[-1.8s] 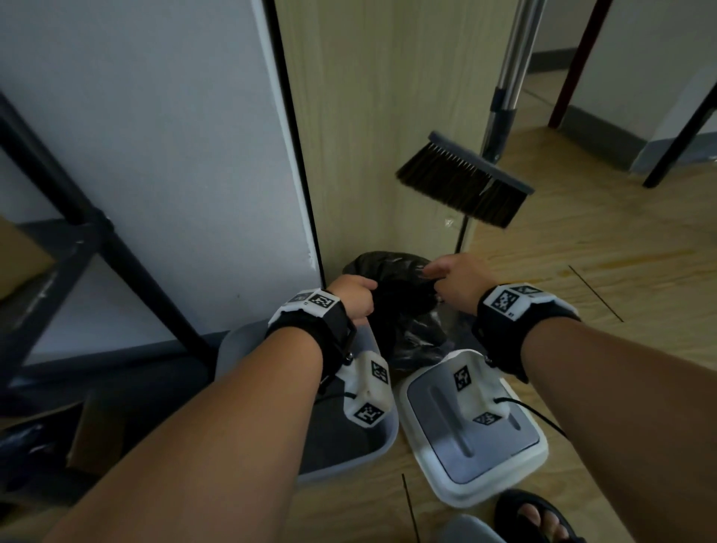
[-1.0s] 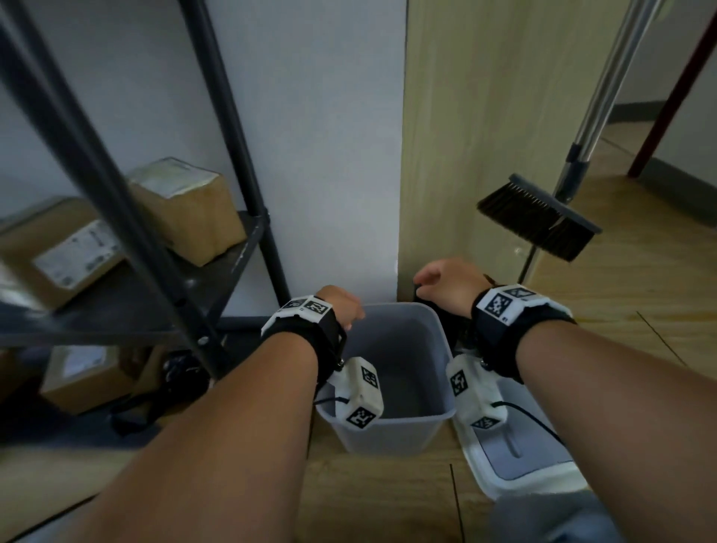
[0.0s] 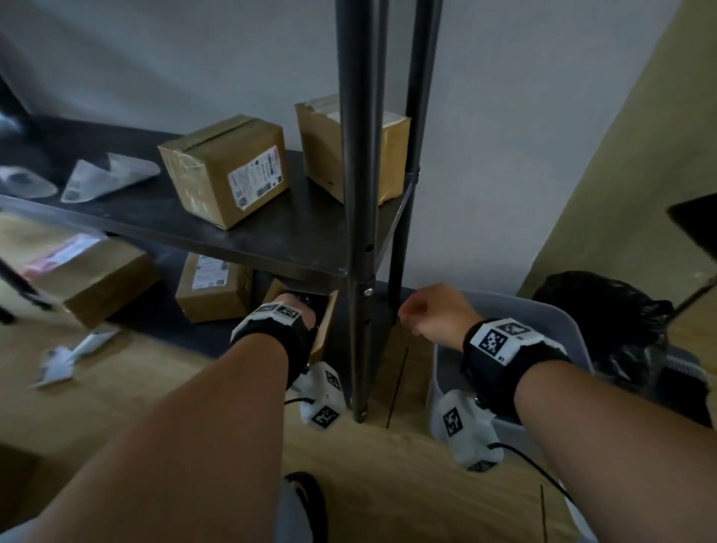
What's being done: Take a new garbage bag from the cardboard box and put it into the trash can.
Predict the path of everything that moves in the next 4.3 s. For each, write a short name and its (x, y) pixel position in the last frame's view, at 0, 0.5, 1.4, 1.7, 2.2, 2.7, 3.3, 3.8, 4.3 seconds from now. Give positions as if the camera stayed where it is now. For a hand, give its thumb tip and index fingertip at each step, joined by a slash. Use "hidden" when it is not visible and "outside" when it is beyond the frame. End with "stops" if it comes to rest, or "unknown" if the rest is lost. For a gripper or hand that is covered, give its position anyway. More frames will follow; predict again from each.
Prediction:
new black garbage bag: (308, 300) (296, 304) (304, 307) (312, 317) (312, 321) (297, 322) (290, 327) (289, 340) (327, 372)
small open cardboard box: (303, 313) (303, 313) (303, 318) (315, 325) (317, 329) (311, 335) (313, 342) (319, 331) (326, 318)
left hand: (308, 324)/(302, 328) (320, 341)/(315, 348) (305, 326)/(292, 320) (308, 313)/(296, 326) (311, 319)/(310, 326) (292, 331)/(298, 335) (294, 346)/(302, 345) unknown
right hand: (406, 318)/(401, 322) (379, 320)/(378, 326) (375, 326)/(374, 313) (371, 329)/(369, 320) (356, 385)/(346, 367) (296, 352)/(299, 357) (306, 338)/(313, 323) (333, 385)/(333, 387) (381, 379)/(395, 386)

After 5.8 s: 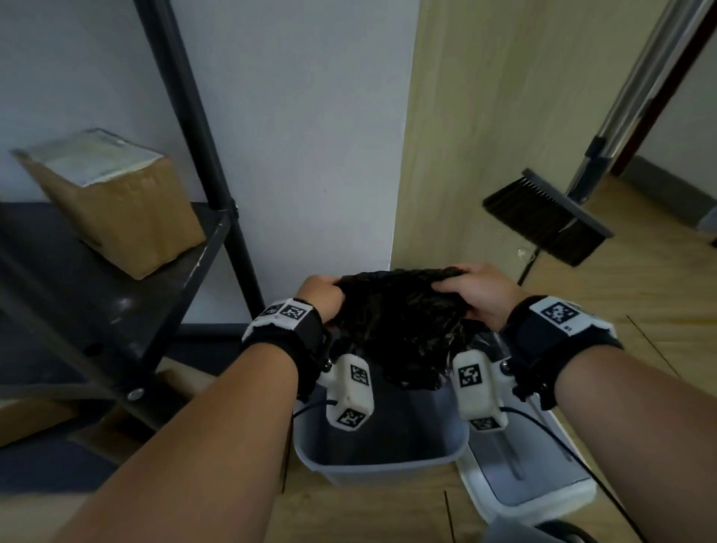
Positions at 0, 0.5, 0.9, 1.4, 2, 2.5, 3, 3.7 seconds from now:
new black garbage bag: (398, 322) (409, 323) (383, 319) (389, 348) (389, 363) (386, 365) (380, 362) (397, 342)
left hand: (340, 297)/(351, 295) (375, 265)/(366, 280) (300, 277)/(298, 274) (354, 275)/(349, 281) (277, 302)/(276, 304) (313, 319)/(309, 300) (296, 332)/(291, 328) (338, 307)/(321, 266)
right hand: (430, 288)/(425, 281) (453, 285)/(460, 292) (452, 306)/(455, 297) (458, 280)/(456, 295) (475, 329)/(484, 328) (451, 311)/(458, 290) (465, 330)/(477, 333) (455, 301)/(449, 300)

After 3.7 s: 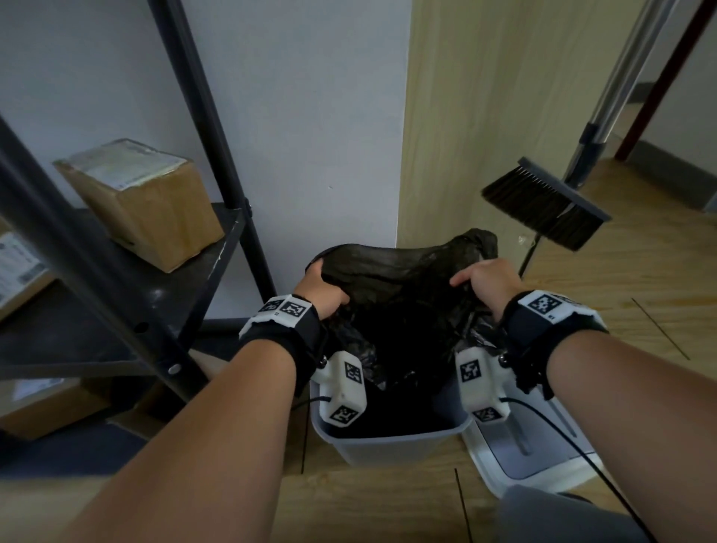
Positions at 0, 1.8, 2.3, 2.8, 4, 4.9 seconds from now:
new black garbage bag: (403, 325) hidden (387, 384) (388, 386) (391, 422) (391, 403)
gray plastic trash can: (390, 414) (390, 414) (390, 414) (390, 414) (392, 430) (391, 416)

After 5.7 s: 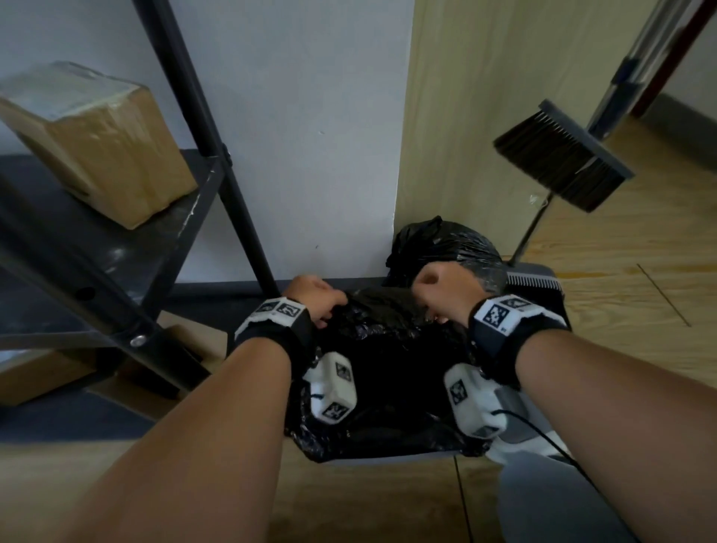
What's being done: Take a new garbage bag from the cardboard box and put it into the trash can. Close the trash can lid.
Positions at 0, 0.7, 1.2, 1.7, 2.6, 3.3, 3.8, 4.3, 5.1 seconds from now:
new black garbage bag: (387, 375) (381, 380) (393, 382) (404, 383) stops
white and gray swing lid: (527, 431) (527, 431) (527, 431) (527, 431) (528, 374) (530, 372) (615, 373) hidden (420, 401)
left hand: (348, 300)/(338, 305) (358, 330)/(358, 342) unknown
right hand: (413, 288)/(413, 294) (397, 375)/(390, 387) (411, 348)/(406, 340) (475, 312)/(472, 314) (488, 409)/(485, 414) (489, 409)/(490, 412) (543, 370)/(560, 350) (514, 314)/(528, 310) (415, 336)/(407, 320)

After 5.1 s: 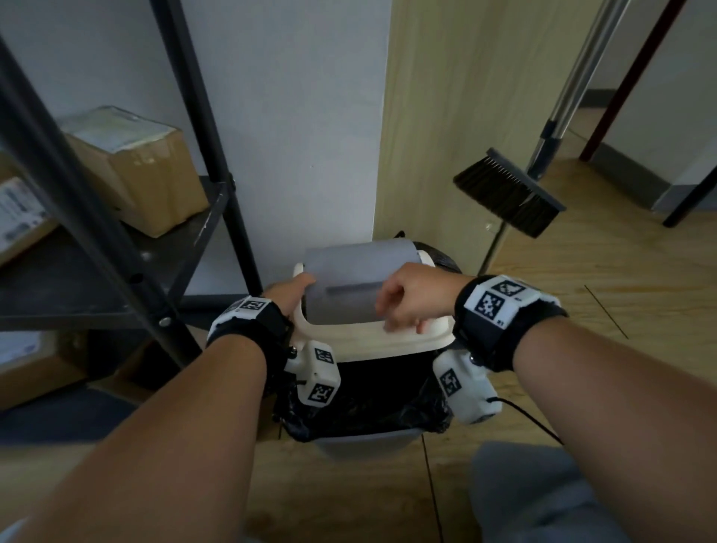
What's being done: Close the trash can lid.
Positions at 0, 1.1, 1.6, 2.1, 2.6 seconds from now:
white and gray swing lid: (367, 297) (365, 340) (361, 353) (363, 355) (363, 337)
left hand: (320, 274)/(315, 297) (321, 362)/(304, 358) (302, 368)/(297, 368) (306, 383)/(302, 381) (343, 325)/(324, 334)
right hand: (385, 328)/(379, 316) (417, 351)/(420, 348) (433, 357)/(429, 362) (429, 376)/(430, 369) (395, 328)/(405, 335)

